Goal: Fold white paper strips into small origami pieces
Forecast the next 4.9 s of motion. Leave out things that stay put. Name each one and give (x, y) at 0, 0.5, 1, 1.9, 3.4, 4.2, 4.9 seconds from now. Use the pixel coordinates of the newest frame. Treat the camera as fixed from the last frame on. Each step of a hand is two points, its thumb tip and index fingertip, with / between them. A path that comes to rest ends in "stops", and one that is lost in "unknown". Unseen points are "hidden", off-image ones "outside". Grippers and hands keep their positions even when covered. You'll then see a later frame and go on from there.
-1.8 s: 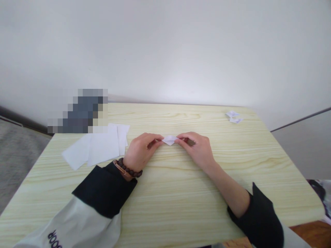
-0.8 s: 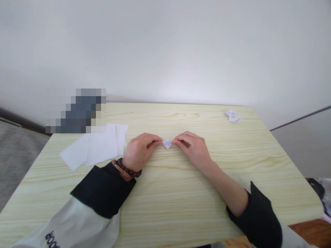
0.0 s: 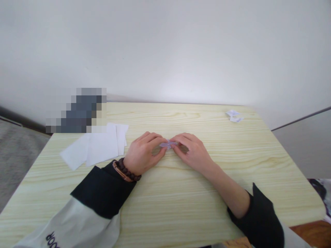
small white origami piece: (169, 144) (168, 147) (168, 150) (169, 151) (166, 140) (179, 134) (234, 127)
left hand: (165, 147)/(168, 143) (165, 147)/(165, 147) (167, 153)/(167, 151) (166, 155)/(167, 152) (160, 140)/(161, 139) (163, 141)/(163, 134) (179, 151)/(178, 133)
right hand: (173, 146)/(169, 143) (170, 151)/(168, 149) (170, 152)/(170, 151) (171, 154)/(170, 152) (176, 139)/(173, 139) (188, 132)/(184, 132) (243, 127)/(240, 127)

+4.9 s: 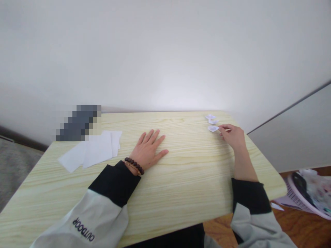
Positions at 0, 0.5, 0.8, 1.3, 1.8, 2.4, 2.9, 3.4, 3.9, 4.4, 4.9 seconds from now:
right hand: (220, 128)/(218, 128) (223, 128)/(222, 127) (221, 126)/(220, 126) (222, 124)/(221, 124) (216, 120)/(216, 120) (218, 119)/(218, 119) (220, 123)/(220, 125) (219, 125)/(219, 124) (218, 123)/(220, 122) (212, 120)/(212, 119) (163, 135)/(161, 129)

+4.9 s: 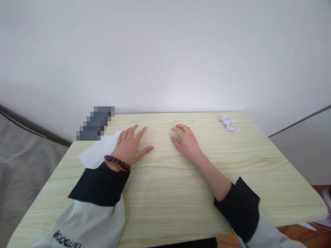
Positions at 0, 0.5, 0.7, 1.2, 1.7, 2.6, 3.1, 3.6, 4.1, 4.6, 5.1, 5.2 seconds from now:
white paper sheet: (108, 147) (112, 147) (112, 146) (113, 150) (131, 143) (164, 126) (165, 135) (167, 129) (162, 126) (163, 125) (166, 128) (164, 130)
left hand: (151, 146)/(145, 129) (120, 152)/(118, 130) (119, 150)/(117, 131) (118, 137)/(119, 133) (126, 126)/(126, 124) (163, 134)/(159, 130) (162, 133)/(159, 139) (161, 134)/(161, 129) (161, 130)/(160, 130) (163, 128)/(163, 130) (163, 130)/(161, 131) (163, 131)/(162, 132)

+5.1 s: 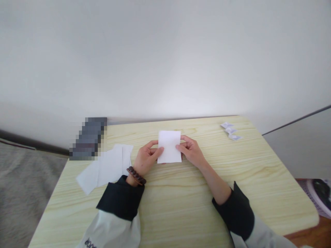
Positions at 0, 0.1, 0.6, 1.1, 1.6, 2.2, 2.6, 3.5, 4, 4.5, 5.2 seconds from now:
white paper sheet: (170, 147) (168, 149) (169, 153) (168, 152) (168, 153) (167, 152) (168, 152) (168, 153) (168, 153) (168, 153) (170, 155)
left hand: (166, 148)/(164, 145) (167, 150)/(165, 146) (156, 140)/(166, 142) (166, 147)/(164, 143) (166, 147)/(165, 145) (163, 144)/(165, 145) (163, 144)/(165, 144) (164, 144)/(165, 145) (164, 144)/(165, 145) (165, 145)/(165, 144) (168, 149)/(168, 148)
right hand: (174, 146)/(172, 142) (173, 147)/(171, 144) (177, 147)/(169, 148) (172, 147)/(171, 148) (173, 146)/(170, 146) (172, 147)/(171, 148) stops

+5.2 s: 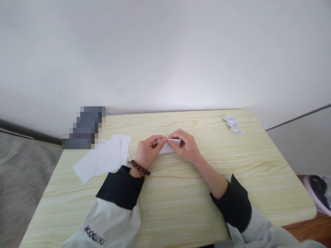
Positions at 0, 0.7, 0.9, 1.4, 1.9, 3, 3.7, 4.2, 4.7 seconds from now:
right hand: (170, 141)/(169, 142) (170, 142)/(171, 144) (170, 142)/(171, 145) (177, 140)/(179, 141) (176, 138)/(175, 137) (172, 144)/(170, 145) (177, 138)/(176, 142) (173, 142)/(172, 144) (173, 141)/(173, 146)

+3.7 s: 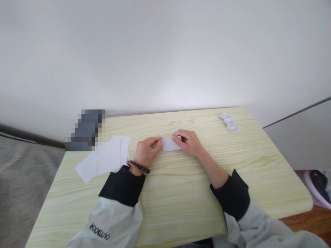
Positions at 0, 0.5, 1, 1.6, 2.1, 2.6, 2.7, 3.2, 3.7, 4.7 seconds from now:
left hand: (160, 141)/(163, 140) (166, 141)/(166, 141) (163, 139)/(165, 142) (167, 141)/(166, 142) (160, 137)/(165, 135) (165, 140)/(165, 140) (163, 139)/(165, 139) (167, 142)/(166, 142) (164, 141)/(164, 142) (162, 139)/(163, 139)

